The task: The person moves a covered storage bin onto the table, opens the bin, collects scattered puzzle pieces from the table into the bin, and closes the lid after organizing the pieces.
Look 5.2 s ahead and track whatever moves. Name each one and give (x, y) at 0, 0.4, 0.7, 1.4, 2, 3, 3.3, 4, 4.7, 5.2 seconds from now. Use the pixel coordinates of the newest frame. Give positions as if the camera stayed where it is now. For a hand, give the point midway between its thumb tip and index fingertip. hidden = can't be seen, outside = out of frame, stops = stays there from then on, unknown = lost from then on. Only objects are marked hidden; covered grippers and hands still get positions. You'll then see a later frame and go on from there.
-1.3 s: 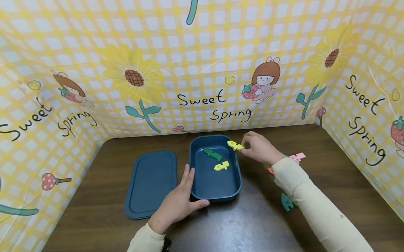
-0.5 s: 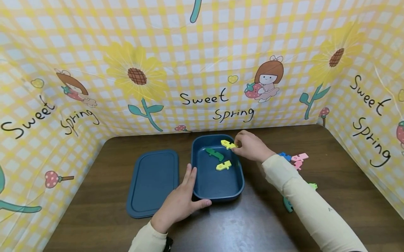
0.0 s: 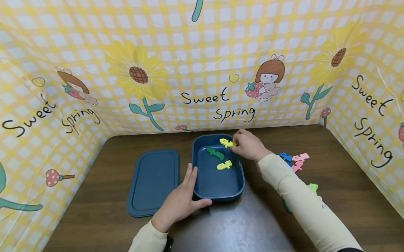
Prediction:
long yellow puzzle piece: (227, 143) (226, 142) (226, 141) (226, 141) (226, 149) (227, 156) stops
right hand: (225, 147) (224, 146) (223, 145) (222, 144) (222, 145) (251, 140) (265, 141) (281, 157) (277, 154) (278, 153)

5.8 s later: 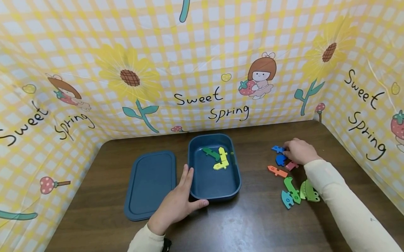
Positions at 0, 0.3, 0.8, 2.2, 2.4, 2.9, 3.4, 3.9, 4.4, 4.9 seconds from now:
narrow blue puzzle piece: (278, 149) (278, 149) (276, 148) (257, 146) (253, 146) (244, 146) (235, 147) (226, 148) (217, 147) (208, 147)
right hand: (276, 151) (274, 151) (273, 150) (254, 147) (251, 147) (242, 148) (233, 149) (224, 150) (215, 149) (207, 148)

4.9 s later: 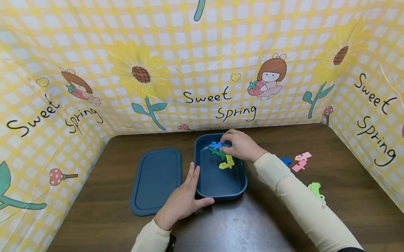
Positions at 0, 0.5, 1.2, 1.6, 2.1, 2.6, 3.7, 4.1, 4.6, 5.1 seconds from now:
narrow blue puzzle piece: (215, 146) (210, 146) (206, 147) (206, 147) (210, 148) (214, 150) (215, 159) stops
right hand: (214, 147) (209, 147) (205, 148) (204, 148) (209, 150) (213, 152) (215, 150) (230, 144) (257, 146) (276, 154)

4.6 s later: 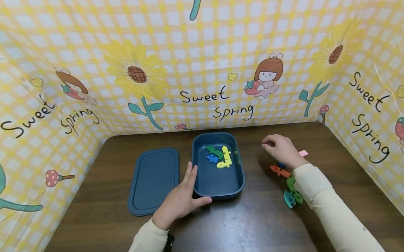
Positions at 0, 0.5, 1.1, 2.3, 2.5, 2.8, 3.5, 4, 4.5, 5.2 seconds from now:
rounded dark blue puzzle piece: (282, 165) (282, 165) (283, 161) (279, 161) (279, 160) (278, 158) (266, 152) (256, 149) (248, 148) (235, 146)
right hand: (255, 145) (273, 153) (277, 161) (274, 161) (275, 160) (274, 158) (262, 152) (253, 150) (245, 149) (232, 147)

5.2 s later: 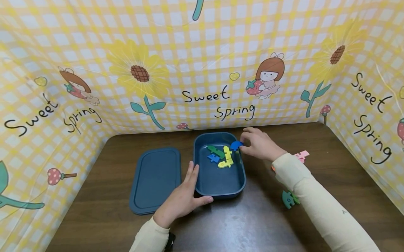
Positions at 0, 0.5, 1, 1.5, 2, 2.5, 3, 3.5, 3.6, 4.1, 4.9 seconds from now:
rounded dark blue puzzle piece: (237, 146) (226, 145) (215, 142) (205, 139) (201, 141) (205, 140) (206, 139) (204, 140) (203, 140) (205, 155) (205, 155)
right hand: (234, 146) (223, 145) (212, 141) (203, 139) (199, 141) (204, 139) (203, 139) (202, 139) (200, 139) (206, 134) (261, 139)

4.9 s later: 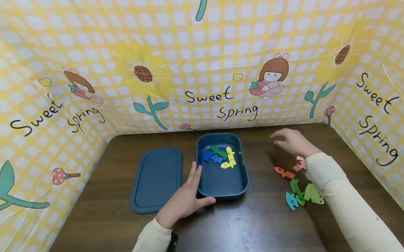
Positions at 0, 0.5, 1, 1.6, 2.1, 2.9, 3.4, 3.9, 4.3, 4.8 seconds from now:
long light pink puzzle piece: (300, 158) (305, 156) (306, 155) (307, 153) (300, 150) (267, 146) (255, 149) (244, 153) (238, 157) (231, 161)
right hand: (264, 139) (298, 152) (304, 156) (306, 158) (298, 154) (266, 151) (255, 153) (245, 157) (239, 160) (231, 163)

